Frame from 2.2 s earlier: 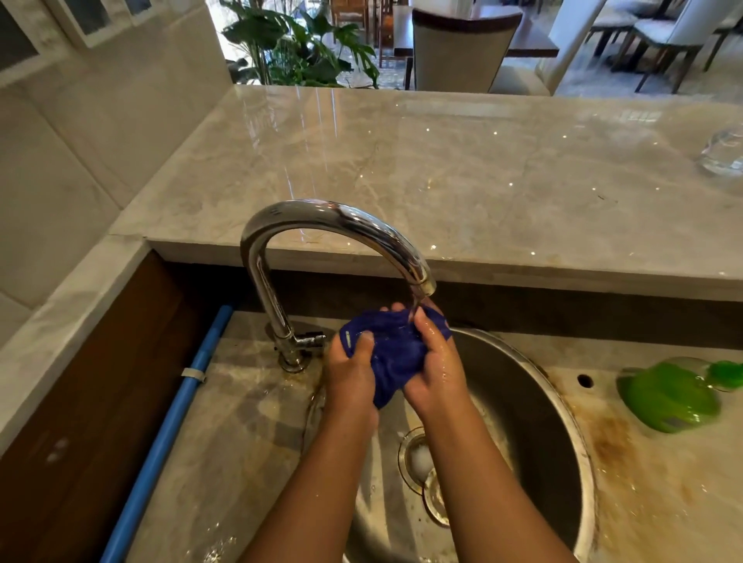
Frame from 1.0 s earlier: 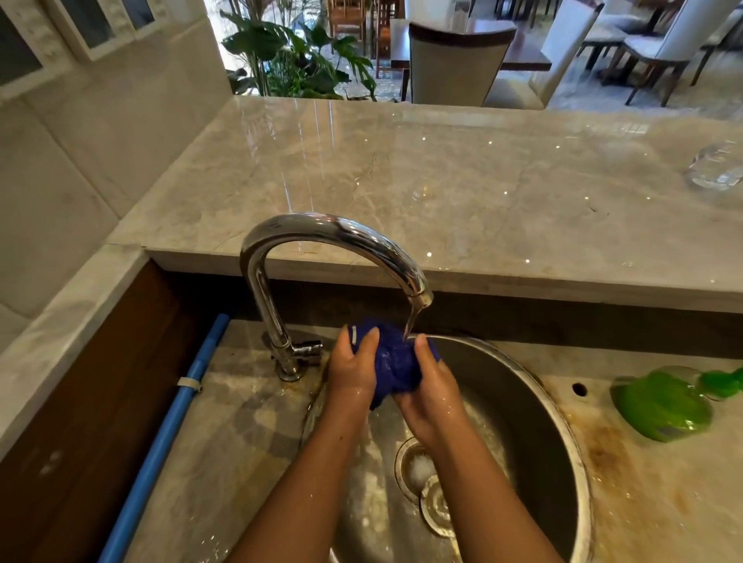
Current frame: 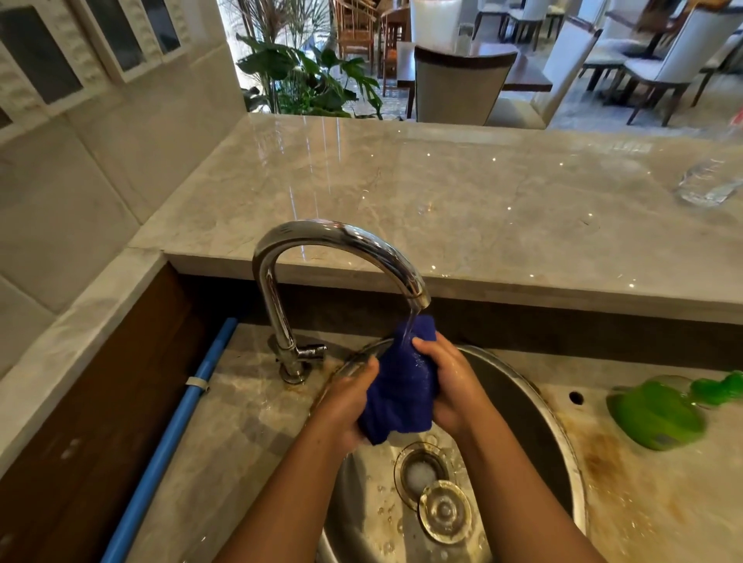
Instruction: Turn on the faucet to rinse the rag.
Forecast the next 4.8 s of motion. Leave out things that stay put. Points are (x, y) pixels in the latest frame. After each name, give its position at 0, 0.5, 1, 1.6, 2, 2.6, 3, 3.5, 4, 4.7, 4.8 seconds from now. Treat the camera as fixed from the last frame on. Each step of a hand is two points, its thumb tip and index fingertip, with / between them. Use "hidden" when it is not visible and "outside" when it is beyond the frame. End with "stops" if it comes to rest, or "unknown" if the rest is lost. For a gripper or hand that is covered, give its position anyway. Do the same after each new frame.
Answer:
blue rag: (402, 383) (407, 381) (401, 375) (408, 375) (408, 373) (394, 376) (406, 377) (394, 375) (398, 389) (397, 369) (388, 367)
left hand: (376, 359)/(389, 371) (391, 351)/(388, 347) (369, 324)/(374, 337) (384, 332)/(390, 343) (407, 346)/(394, 336) (365, 336)/(377, 348) (409, 350)/(397, 342) (390, 339)/(395, 339) (394, 354)/(403, 356) (383, 330)/(384, 332) (372, 322)/(379, 330)
right hand: (408, 342)/(401, 329) (432, 349)/(428, 340) (412, 344)/(408, 346) (417, 333)/(418, 331) (423, 328)/(430, 328) (406, 326)/(404, 329) (424, 334)/(426, 333) (415, 330)/(413, 334) (414, 340)/(412, 340) (426, 331)/(418, 337) (412, 338)/(403, 347)

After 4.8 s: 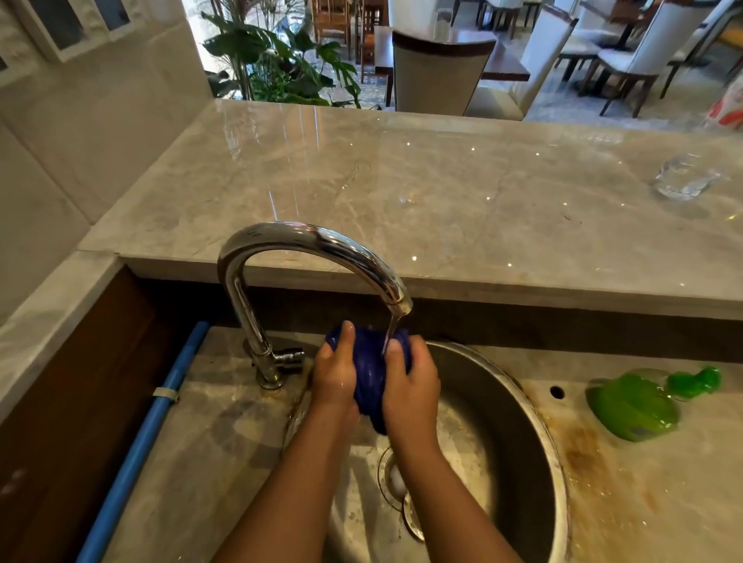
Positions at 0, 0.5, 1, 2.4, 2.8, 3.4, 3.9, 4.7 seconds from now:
blue rag: (369, 371) (371, 373) (366, 375) (384, 382) (374, 370) (375, 369) (381, 355) (371, 378)
left hand: (352, 324)/(360, 332) (354, 325)/(361, 335) (349, 332)/(359, 341) (343, 341)/(347, 350) (354, 333)/(356, 334) (361, 351)/(343, 328) (360, 331)/(375, 341) (353, 350)/(339, 314)
right hand: (394, 341)/(385, 350) (389, 344)/(381, 355) (388, 347)/(378, 353) (420, 335)/(414, 340) (403, 355)/(382, 357) (383, 340)/(379, 328) (390, 338)/(379, 349) (395, 384)/(391, 383)

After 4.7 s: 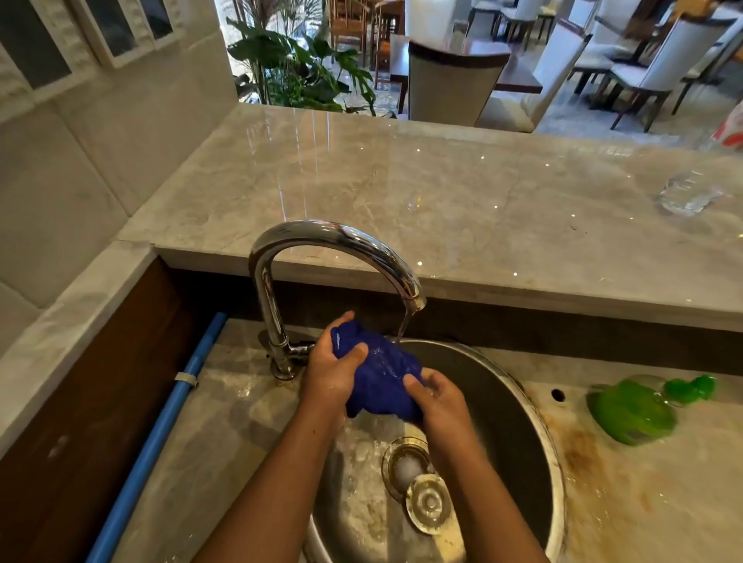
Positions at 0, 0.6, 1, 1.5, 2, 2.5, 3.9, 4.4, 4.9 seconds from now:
blue rag: (381, 371) (391, 377) (401, 373) (390, 363) (377, 383) (399, 376) (390, 374) (393, 383) (398, 382)
left hand: (366, 345)/(353, 310) (382, 362)/(374, 348) (386, 342)/(393, 345) (364, 332)/(370, 336) (362, 326)/(366, 342) (372, 341)/(377, 342) (369, 329)/(371, 335) (388, 349)/(384, 349) (403, 356)/(399, 349)
right hand: (403, 378)/(399, 377) (404, 338)/(395, 333) (420, 339)/(413, 333) (420, 334)/(408, 336) (385, 369)/(376, 368) (424, 340)/(410, 342) (421, 339)/(408, 347) (414, 350)/(401, 360) (412, 344)/(399, 357)

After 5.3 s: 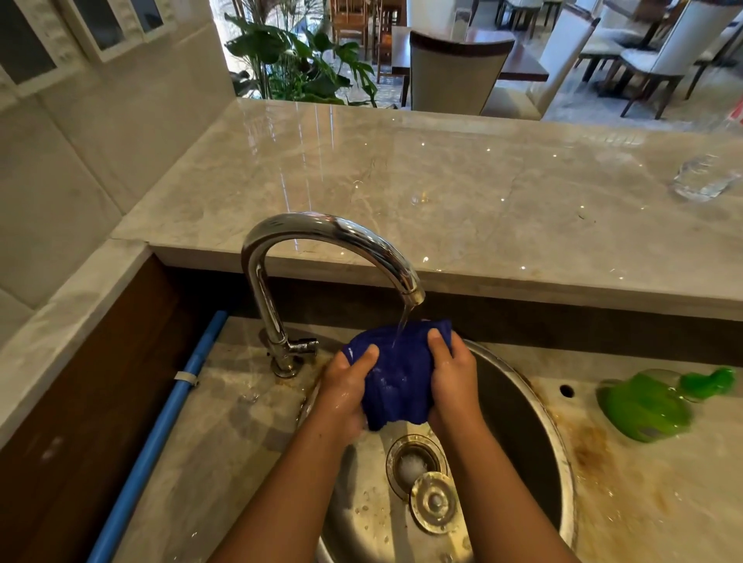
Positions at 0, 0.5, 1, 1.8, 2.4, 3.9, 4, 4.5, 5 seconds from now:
blue rag: (399, 373) (408, 370) (394, 358) (389, 367) (390, 368) (398, 374) (393, 372) (384, 376) (397, 374)
left hand: (378, 348)/(374, 340) (408, 352)/(398, 330) (383, 332)/(392, 329) (381, 330)/(378, 327) (394, 360)/(374, 315) (380, 346)/(388, 344) (375, 335)/(373, 329) (380, 333)/(380, 324) (379, 337)/(399, 356)
right hand: (428, 330)/(416, 326) (431, 350)/(395, 351) (388, 342)/(389, 335) (394, 335)/(387, 338) (414, 351)/(385, 357) (417, 331)/(413, 318) (412, 347)/(412, 331) (397, 352)/(381, 353) (411, 329)/(411, 329)

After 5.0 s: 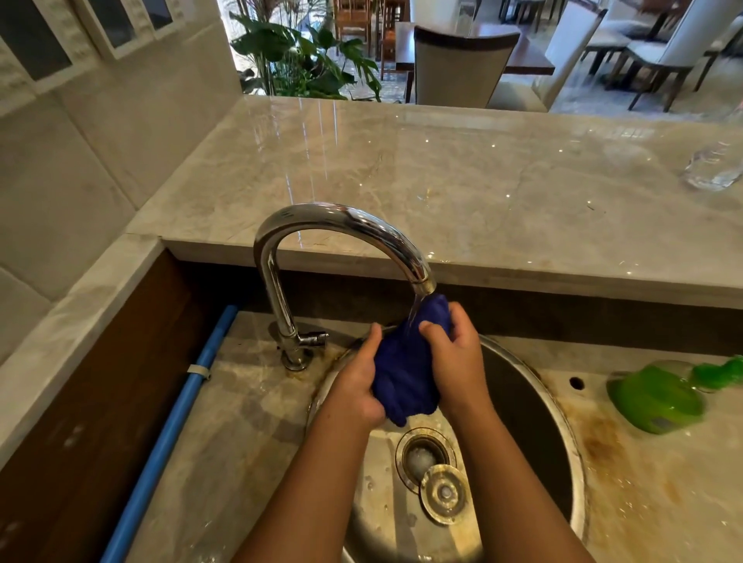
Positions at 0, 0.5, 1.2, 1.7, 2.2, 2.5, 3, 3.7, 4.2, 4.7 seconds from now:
blue rag: (407, 366) (390, 332) (401, 365) (409, 367) (406, 367) (394, 359) (397, 365) (396, 339) (403, 331) (402, 333)
left hand: (388, 329)/(409, 348) (378, 331)/(399, 345) (392, 319)/(407, 335) (402, 323)/(414, 338) (405, 324)/(416, 337) (383, 314)/(387, 332) (389, 322)/(386, 334) (383, 320)/(394, 340) (400, 324)/(416, 340) (391, 324)/(402, 334)
right hand: (421, 321)/(421, 321) (385, 320)/(382, 333) (417, 315)/(413, 328) (424, 315)/(417, 326) (420, 317)/(415, 332) (411, 323)/(405, 329) (421, 327)/(415, 333) (394, 326)/(397, 335) (403, 320)/(401, 331) (396, 326)/(395, 335)

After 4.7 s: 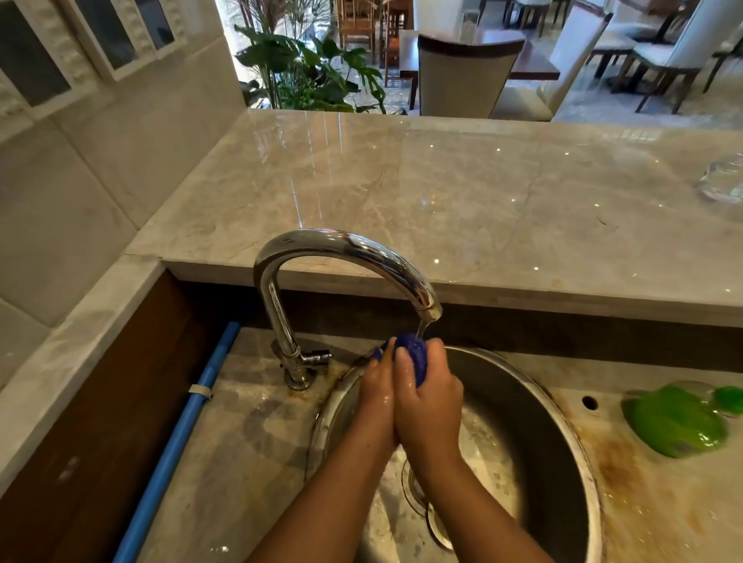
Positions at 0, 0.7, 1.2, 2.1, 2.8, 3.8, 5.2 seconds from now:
blue rag: (407, 354) (410, 387) (410, 387) (399, 353) (413, 383) (400, 350) (413, 383)
left hand: (396, 344)/(407, 354) (407, 351)/(414, 354) (408, 346)/(416, 357) (387, 338)/(403, 358) (415, 351)/(420, 359) (393, 340)/(411, 364) (414, 347)/(406, 349)
right hand: (400, 348)/(400, 358) (423, 333)/(423, 340) (425, 339)/(420, 350) (396, 350)/(390, 356) (429, 330)/(424, 343) (395, 342)/(392, 353) (438, 334)/(435, 350)

